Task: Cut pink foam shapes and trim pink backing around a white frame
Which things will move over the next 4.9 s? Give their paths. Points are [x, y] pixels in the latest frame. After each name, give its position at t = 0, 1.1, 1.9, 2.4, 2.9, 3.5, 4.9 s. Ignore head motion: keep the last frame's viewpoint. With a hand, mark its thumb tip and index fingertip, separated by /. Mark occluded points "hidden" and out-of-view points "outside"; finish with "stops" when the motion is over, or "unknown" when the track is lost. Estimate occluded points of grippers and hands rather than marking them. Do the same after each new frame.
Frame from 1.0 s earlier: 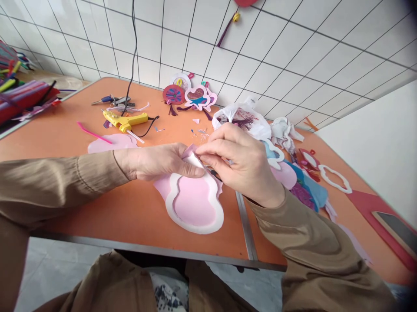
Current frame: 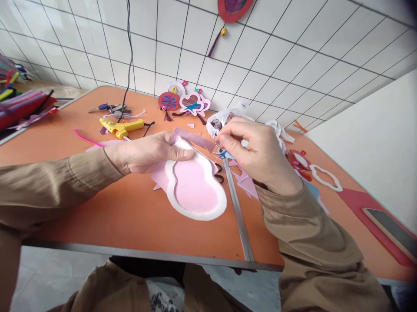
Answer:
white gourd-shaped frame with pink backing: [194, 179] [190, 169] [190, 164] [189, 154] [189, 152] stops
left hand: [206, 154]/[218, 149] [198, 147]/[208, 142] [190, 134]/[203, 136] [182, 124]/[194, 132] [183, 123]/[199, 127] stops
right hand: [219, 134]/[224, 150] [198, 160]/[205, 159] [214, 139]/[218, 162] [218, 153]/[235, 174] [216, 151]/[225, 169] [214, 149]/[217, 160] [216, 148]/[222, 166]

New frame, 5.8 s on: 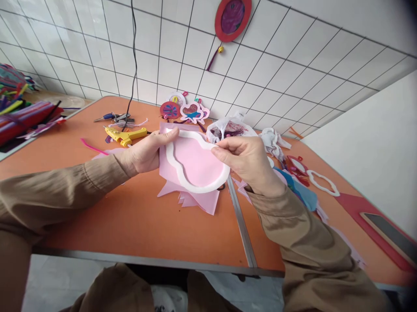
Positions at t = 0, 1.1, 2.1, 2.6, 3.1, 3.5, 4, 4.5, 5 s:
white gourd-shaped frame with pink backing: [194, 159] [194, 158] [192, 145] [190, 144] [191, 144] [188, 146] [187, 148] [186, 149] [182, 154]
left hand: [183, 127]/[196, 137] [183, 141]/[188, 144] [186, 148]/[183, 147] [185, 146]/[181, 147] [179, 133]/[174, 146] [180, 125]/[175, 141] [182, 126]/[178, 139] [183, 125]/[175, 139] [183, 129]/[179, 137]
right hand: [211, 150]/[212, 157] [205, 147]/[207, 152] [211, 144]/[211, 154] [208, 146]/[210, 159] [209, 148]/[208, 156] [207, 150]/[207, 159] [206, 151]/[206, 160] [205, 152]/[205, 160] [202, 156]/[202, 163]

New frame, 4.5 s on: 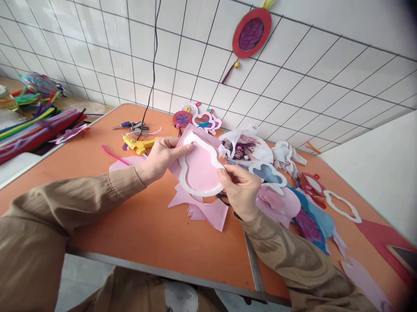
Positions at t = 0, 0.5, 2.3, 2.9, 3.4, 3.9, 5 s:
white gourd-shaped frame with pink backing: [199, 165] [196, 170] [196, 176] [207, 154] [204, 159] [201, 164] [198, 164]
right hand: [218, 169]/[217, 176] [215, 173]/[214, 179] [211, 167]/[220, 176] [228, 152]/[228, 159] [221, 153]/[226, 165] [214, 156]/[222, 165] [212, 162]/[215, 173]

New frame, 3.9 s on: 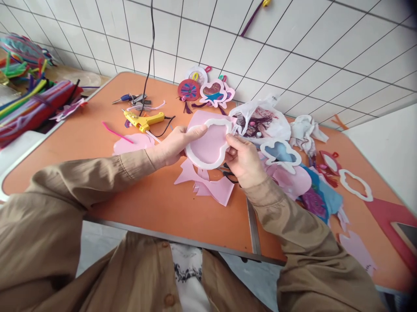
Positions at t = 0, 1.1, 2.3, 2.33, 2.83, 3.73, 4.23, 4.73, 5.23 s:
white gourd-shaped frame with pink backing: [208, 141] [205, 142] [201, 145] [201, 145] [199, 144] [198, 137] [197, 141] stops
black-handled scissors: [223, 171] [223, 171] [223, 171] [223, 171] [223, 171] [224, 168] [240, 169] [267, 163] [261, 151]
left hand: [212, 124]/[207, 140] [211, 131]/[200, 140] [202, 137]/[198, 141] [202, 137]/[198, 141] [203, 134]/[197, 140] [199, 127]/[196, 129] [197, 129]/[196, 130] [201, 126]/[199, 127] [203, 128]/[197, 134]
right hand: [224, 133]/[231, 143] [221, 139]/[223, 151] [218, 140]/[223, 154] [218, 140]/[223, 153] [215, 139]/[219, 151] [234, 174]/[221, 167] [246, 176]/[232, 167] [275, 188]/[248, 171] [273, 170]/[241, 164]

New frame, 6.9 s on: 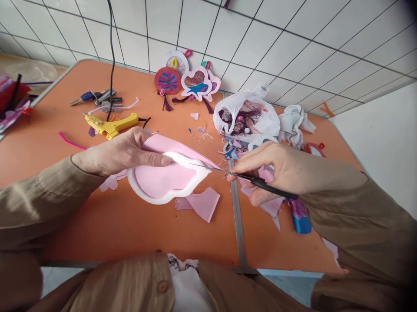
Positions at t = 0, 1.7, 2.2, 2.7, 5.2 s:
left hand: [176, 161]/[170, 170] [170, 160]/[167, 162] [170, 159]/[167, 162] [169, 155]/[164, 158] [173, 151]/[172, 152]

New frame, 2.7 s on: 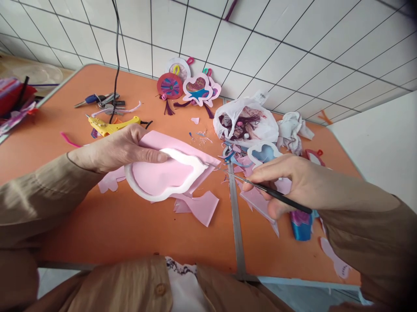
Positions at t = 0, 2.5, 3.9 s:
white gourd-shaped frame with pink backing: [164, 169] [170, 169] [172, 172]
left hand: [171, 158]/[166, 161] [175, 154]/[173, 155] [177, 158]/[175, 160]

